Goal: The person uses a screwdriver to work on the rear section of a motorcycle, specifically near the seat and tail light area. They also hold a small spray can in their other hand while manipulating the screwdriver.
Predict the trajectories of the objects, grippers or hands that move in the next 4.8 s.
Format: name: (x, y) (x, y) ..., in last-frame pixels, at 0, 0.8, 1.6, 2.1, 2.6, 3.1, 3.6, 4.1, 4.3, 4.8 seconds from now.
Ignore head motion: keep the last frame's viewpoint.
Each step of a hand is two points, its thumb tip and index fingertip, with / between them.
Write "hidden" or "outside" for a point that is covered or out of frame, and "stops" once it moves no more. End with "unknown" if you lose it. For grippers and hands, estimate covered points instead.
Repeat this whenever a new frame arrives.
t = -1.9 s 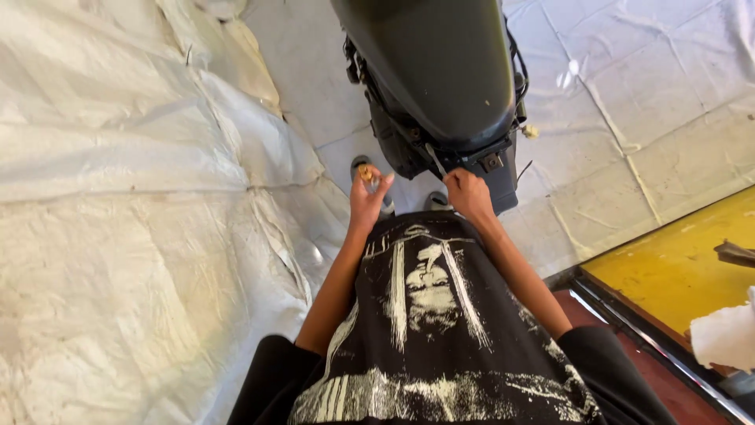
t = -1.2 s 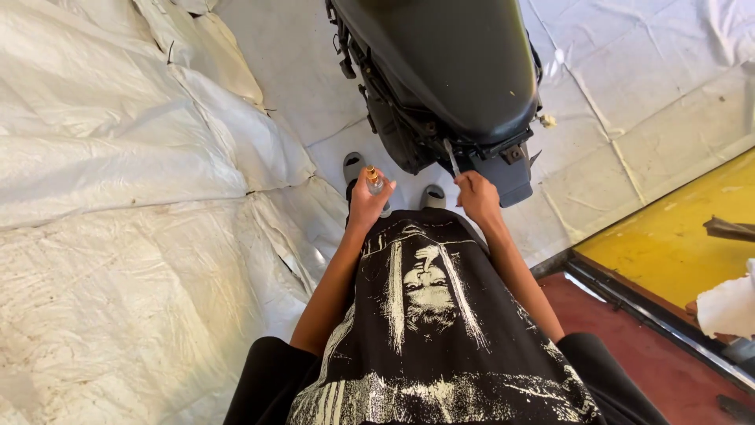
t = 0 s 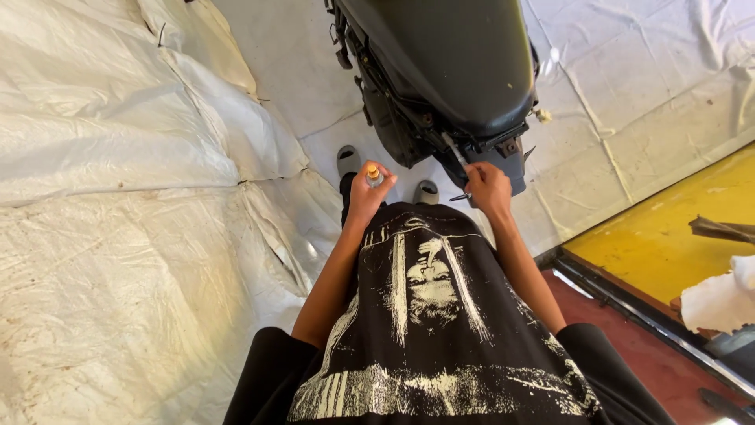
thin gray toothbrush-like tool (screwdriver): (460, 157) (450, 150) (439, 142) (450, 146) (453, 145) (465, 157) (461, 146) (466, 155) (461, 145) (463, 157)
right hand: (468, 170)/(467, 171) (461, 159)/(463, 159) (451, 148)/(457, 150) (463, 154)/(469, 157) (463, 157)/(461, 160) (473, 169)/(466, 170) (468, 156)/(468, 161) (472, 165)/(474, 172) (468, 157)/(470, 163) (472, 169)/(469, 178)

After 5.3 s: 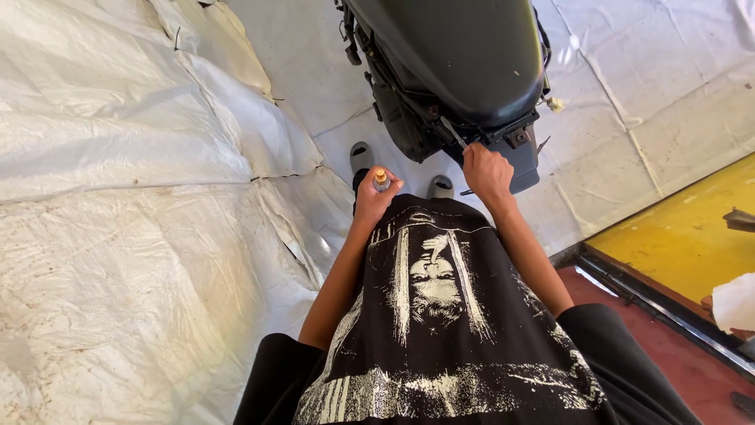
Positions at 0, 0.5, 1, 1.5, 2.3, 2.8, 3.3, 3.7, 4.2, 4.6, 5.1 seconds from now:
small clear spray bottle with orange-gold top: (381, 179) (376, 180) (358, 135) (340, 108) (311, 100) stops
thin gray toothbrush-like tool (screwdriver): (458, 138) (445, 150) (433, 135) (426, 134) (426, 126) (421, 121) (415, 119) (425, 123) (426, 121) (409, 118) (421, 125)
left hand: (402, 185)/(393, 180) (398, 183)/(389, 178) (378, 147)/(371, 139) (354, 124)/(351, 114) (325, 117)/(321, 106) (325, 117)/(321, 106) (323, 120)/(320, 110) (321, 116)/(317, 106) (321, 118)/(318, 107) stops
right hand: (471, 149)/(471, 158) (449, 165)/(438, 171) (428, 147)/(420, 150) (420, 146)/(410, 145) (419, 142)/(420, 147) (416, 136)/(419, 142) (410, 135)/(414, 141) (419, 140)/(420, 146) (420, 138)/(420, 144) (407, 132)/(411, 138) (414, 142)/(420, 145)

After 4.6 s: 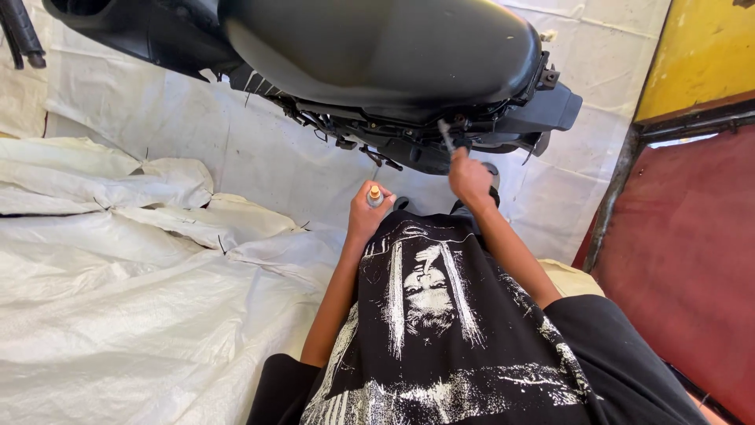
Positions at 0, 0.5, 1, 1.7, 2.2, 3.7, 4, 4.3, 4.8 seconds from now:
thin gray toothbrush-like tool (screwdriver): (448, 142) (460, 139) (461, 140) (448, 140) (462, 134) (449, 141) (453, 137) (466, 133) (474, 133)
right hand: (456, 153)/(462, 155) (467, 156)/(472, 154) (469, 156)/(473, 159) (457, 155)/(461, 159) (468, 149)/(471, 154) (454, 154)/(458, 158) (462, 150)/(465, 154) (470, 149)/(474, 155) (476, 147)/(477, 154)

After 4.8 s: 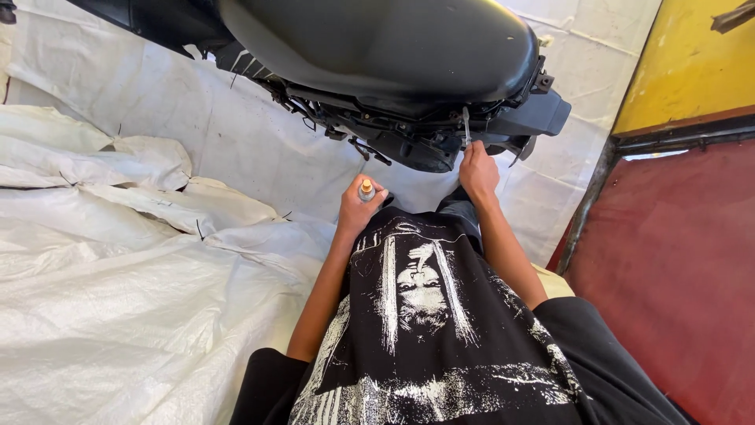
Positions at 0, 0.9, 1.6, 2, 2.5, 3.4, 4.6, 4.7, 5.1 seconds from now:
thin gray toothbrush-like tool (screwdriver): (467, 132) (442, 140) (446, 137) (443, 138) (461, 132) (444, 135) (449, 136) (459, 129) (454, 131)
right hand: (469, 146)/(469, 153) (449, 155)/(452, 155) (452, 151)/(456, 156) (450, 150)/(454, 156) (468, 147)/(471, 154) (450, 149)/(453, 152) (456, 150)/(455, 154) (465, 143)/(465, 149) (459, 144)/(459, 149)

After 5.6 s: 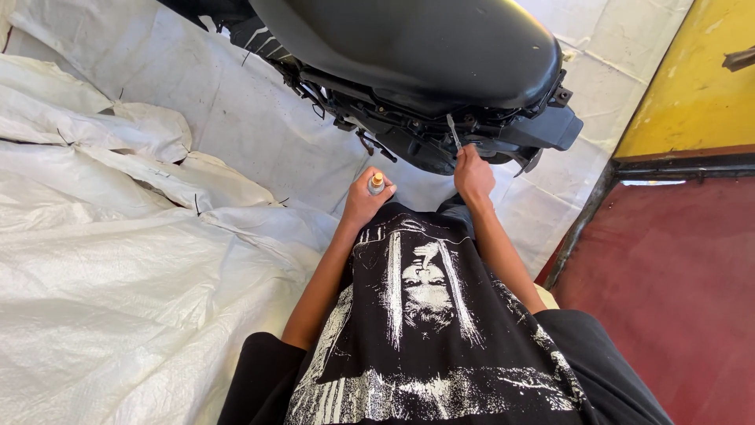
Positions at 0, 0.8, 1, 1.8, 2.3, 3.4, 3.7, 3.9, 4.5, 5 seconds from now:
small clear spray bottle with orange-gold top: (375, 183) (377, 184) (376, 183) (375, 183) (376, 184) (378, 188) (374, 189) (379, 192) (394, 186) (415, 187)
thin gray toothbrush-like tool (screwdriver): (455, 137) (472, 131) (454, 134) (449, 138) (471, 131) (446, 127) (443, 126) (461, 122) (447, 122) (450, 122)
left hand: (394, 190)/(387, 183) (395, 191)/(387, 184) (394, 190)/(387, 183) (393, 190)/(386, 183) (393, 191)/(386, 184) (395, 194)/(389, 188) (392, 195)/(385, 188) (396, 198)/(389, 191) (412, 189)/(405, 183) (437, 183)/(422, 182)
right hand: (461, 151)/(460, 156) (476, 146)/(473, 149) (461, 148)/(459, 151) (457, 152)/(455, 157) (473, 148)/(472, 152) (461, 132)/(466, 133) (456, 131)/(464, 131) (475, 128)/(484, 130) (465, 128)/(472, 131) (467, 126)/(475, 130)

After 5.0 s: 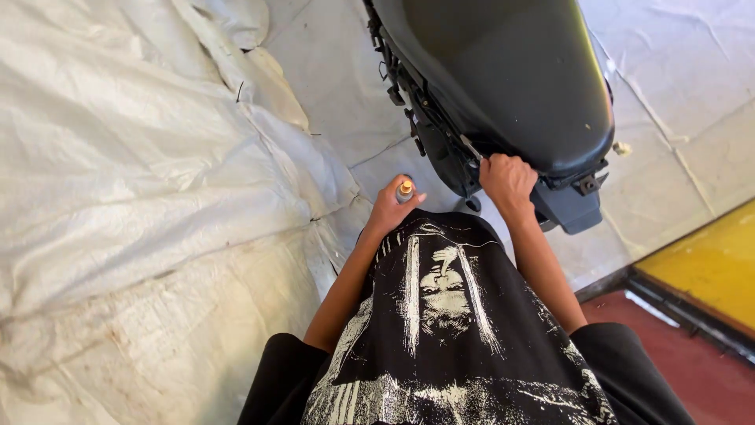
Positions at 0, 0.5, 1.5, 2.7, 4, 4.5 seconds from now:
small clear spray bottle with orange-gold top: (405, 190) (416, 193) (394, 125) (376, 127) (368, 134) (369, 135)
thin gray toothbrush-like tool (screwdriver): (474, 151) (485, 172) (439, 192) (462, 147) (459, 145) (478, 157)
left hand: (424, 198)/(414, 190) (432, 191)/(421, 163) (402, 135)/(413, 115) (382, 143)/(388, 126) (375, 148)/(377, 136) (375, 149)/(379, 137)
right hand: (487, 164)/(493, 171) (499, 182)/(508, 193) (436, 204)/(436, 215) (468, 167)/(467, 168) (460, 169)/(456, 166) (475, 179)/(471, 175)

